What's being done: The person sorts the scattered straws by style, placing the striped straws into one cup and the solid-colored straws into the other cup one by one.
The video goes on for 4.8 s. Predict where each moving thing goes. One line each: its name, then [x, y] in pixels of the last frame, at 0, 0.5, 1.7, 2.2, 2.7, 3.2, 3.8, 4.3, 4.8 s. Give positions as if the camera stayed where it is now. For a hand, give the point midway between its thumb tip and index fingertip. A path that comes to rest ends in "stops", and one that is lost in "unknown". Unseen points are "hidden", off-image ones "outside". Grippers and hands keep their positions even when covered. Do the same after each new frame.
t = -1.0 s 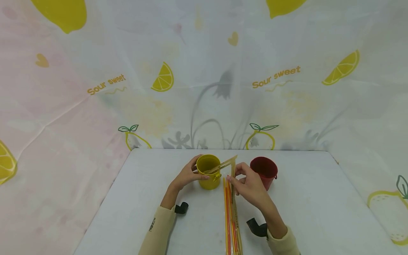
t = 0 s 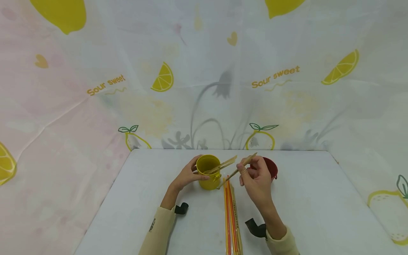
brown paper-wrapped straw: [237, 171] [236, 168] [232, 165] [225, 167] [222, 168] stops
right hand: [238, 165] [242, 163] [235, 164] [225, 166] [221, 168] [218, 169] [217, 170] [220, 168] [222, 169]

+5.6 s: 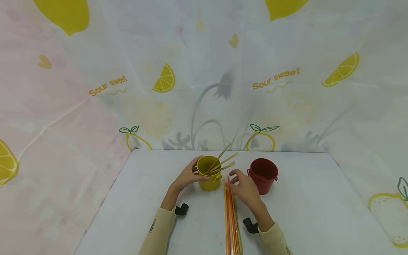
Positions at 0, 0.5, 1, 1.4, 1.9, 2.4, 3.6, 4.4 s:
brown paper-wrapped straw: [236, 217] [236, 217] [237, 219] [238, 221] [239, 220] [240, 218] [237, 205] [231, 186]
right hand: [224, 181] [227, 191] [227, 194] [229, 194] [229, 194] [230, 192] [228, 182] [232, 171]

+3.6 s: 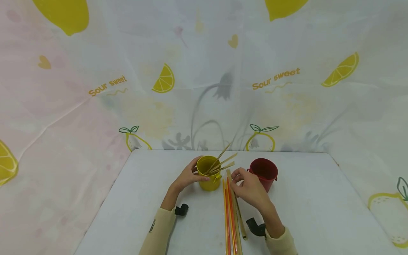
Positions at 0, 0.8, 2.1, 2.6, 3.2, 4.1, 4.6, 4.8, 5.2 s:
brown paper-wrapped straw: [237, 205] [231, 186] [237, 168] [235, 167] [235, 164] [233, 165] [230, 166] [227, 167] [224, 168]
right hand: [228, 182] [232, 171] [241, 166] [246, 164] [246, 163] [239, 163] [235, 164] [232, 165] [228, 167]

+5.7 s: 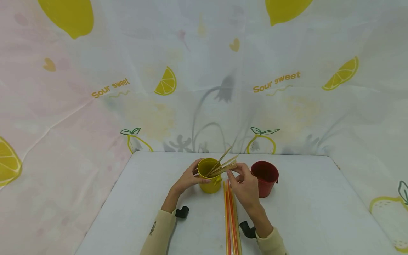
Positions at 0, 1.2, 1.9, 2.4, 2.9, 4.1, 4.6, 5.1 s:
right hand: [225, 171] [225, 169] [228, 169] [228, 172] [227, 178] [229, 192] [229, 197] [230, 199]

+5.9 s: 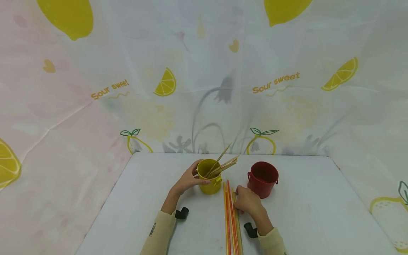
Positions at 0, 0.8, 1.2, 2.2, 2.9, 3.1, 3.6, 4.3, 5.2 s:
brown paper-wrapped straw: [238, 226] [240, 227] [241, 228] [240, 220] [239, 210] [238, 203] [236, 183] [241, 166] [236, 163]
right hand: [231, 202] [233, 203] [233, 203] [231, 193] [232, 183] [234, 180] [237, 173] [248, 158] [246, 157]

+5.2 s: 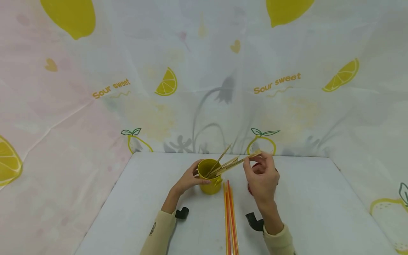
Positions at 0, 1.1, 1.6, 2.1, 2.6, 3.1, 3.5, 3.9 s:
brown paper-wrapped straw: [237, 163] [226, 167] stops
right hand: [246, 157] [228, 164] [225, 168] [226, 169] [226, 175] [226, 181] [228, 183] [231, 183]

